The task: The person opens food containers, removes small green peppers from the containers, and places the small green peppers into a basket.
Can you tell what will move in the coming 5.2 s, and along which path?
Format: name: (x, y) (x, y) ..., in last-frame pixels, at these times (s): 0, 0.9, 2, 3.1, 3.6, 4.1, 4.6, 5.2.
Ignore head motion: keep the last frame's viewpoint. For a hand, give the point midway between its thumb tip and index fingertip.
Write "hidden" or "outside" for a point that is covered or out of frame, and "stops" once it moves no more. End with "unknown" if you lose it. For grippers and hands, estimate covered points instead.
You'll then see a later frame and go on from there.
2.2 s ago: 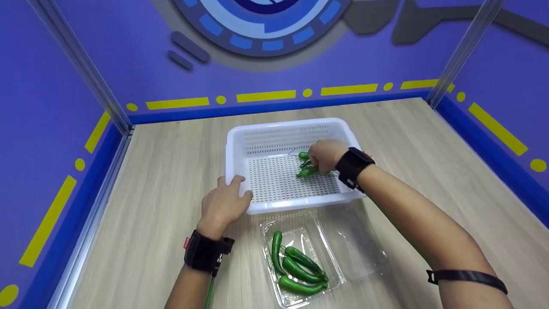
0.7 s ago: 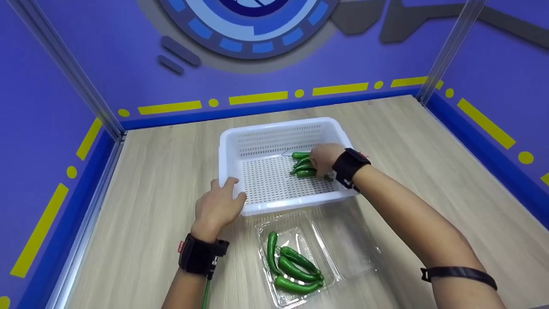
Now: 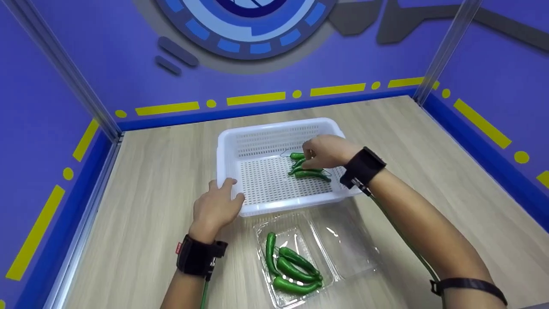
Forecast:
small green pepper: (298, 259) (298, 259) (291, 255) (289, 252) (286, 251) (285, 250) (287, 248) (291, 243)
right hand: (310, 168) (297, 237) (302, 261) (308, 261) (305, 258) (300, 257) (301, 253) (309, 244)

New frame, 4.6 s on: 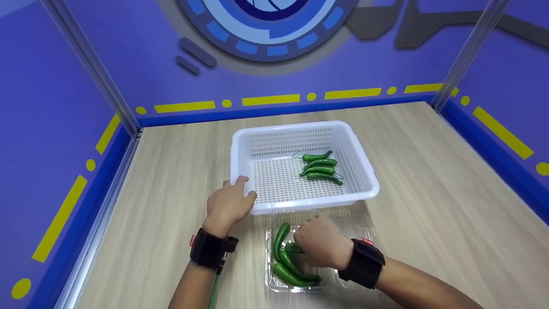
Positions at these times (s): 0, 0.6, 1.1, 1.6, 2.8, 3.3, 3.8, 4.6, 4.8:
small green pepper: (296, 248) (301, 243) (305, 237) (308, 216) (311, 205) (313, 198) (318, 175) (321, 169) (319, 163)
right hand: (310, 253) (319, 244) (315, 241) (316, 222) (317, 211) (318, 205) (322, 183) (329, 175) (327, 168)

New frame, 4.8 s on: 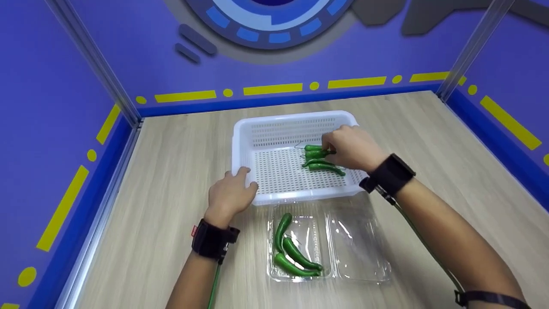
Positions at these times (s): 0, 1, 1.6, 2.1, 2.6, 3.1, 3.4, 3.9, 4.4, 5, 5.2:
small green pepper: (322, 154) (321, 163) (320, 173) (321, 170) (326, 170) stops
right hand: (330, 158) (335, 166) (334, 169) (335, 167) (333, 167) (336, 156) (336, 155) (328, 153) (312, 200) (301, 241) (301, 243)

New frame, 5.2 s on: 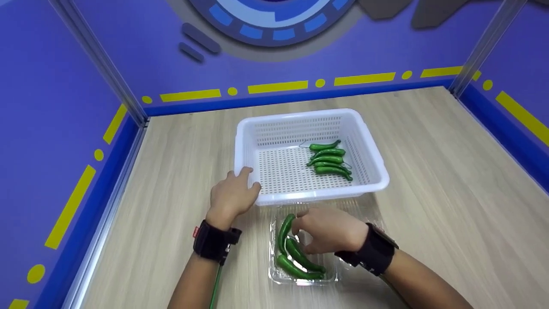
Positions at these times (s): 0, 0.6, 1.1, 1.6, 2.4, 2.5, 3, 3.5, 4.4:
small green pepper: (299, 257) (299, 257) (295, 255) (296, 237) (299, 243) (299, 242) (300, 244) (299, 242) (298, 237)
right hand: (304, 245) (304, 250) (307, 260) (314, 252) (302, 243) (301, 246) (301, 251) (299, 242) (305, 244)

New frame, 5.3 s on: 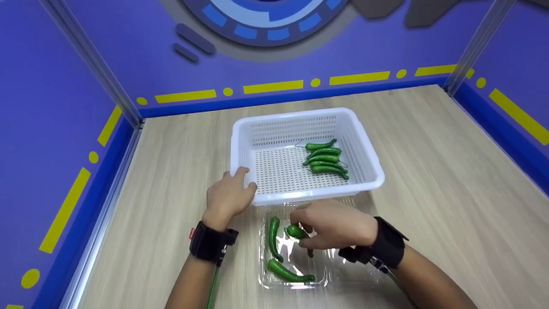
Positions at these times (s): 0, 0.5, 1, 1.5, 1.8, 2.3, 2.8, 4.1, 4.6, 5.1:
small green pepper: (301, 236) (308, 216) (311, 189) (316, 162) (319, 162) (318, 159) (324, 172) stops
right hand: (303, 240) (315, 220) (320, 194) (328, 168) (331, 165) (333, 161) (335, 169) (330, 169) (325, 152) (317, 171)

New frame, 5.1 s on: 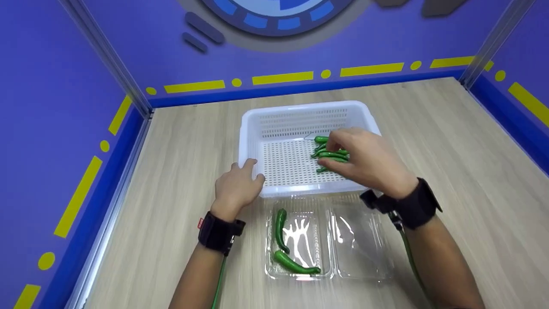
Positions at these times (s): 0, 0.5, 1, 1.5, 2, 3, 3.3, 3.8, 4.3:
small green pepper: (279, 229) (279, 229) (279, 229) (279, 229) (280, 231) (304, 245) (299, 242) (299, 232) (298, 218)
right hand: (327, 164) (302, 238) (300, 246) (296, 243) (298, 244) (307, 245) (301, 243) (303, 233) (305, 221)

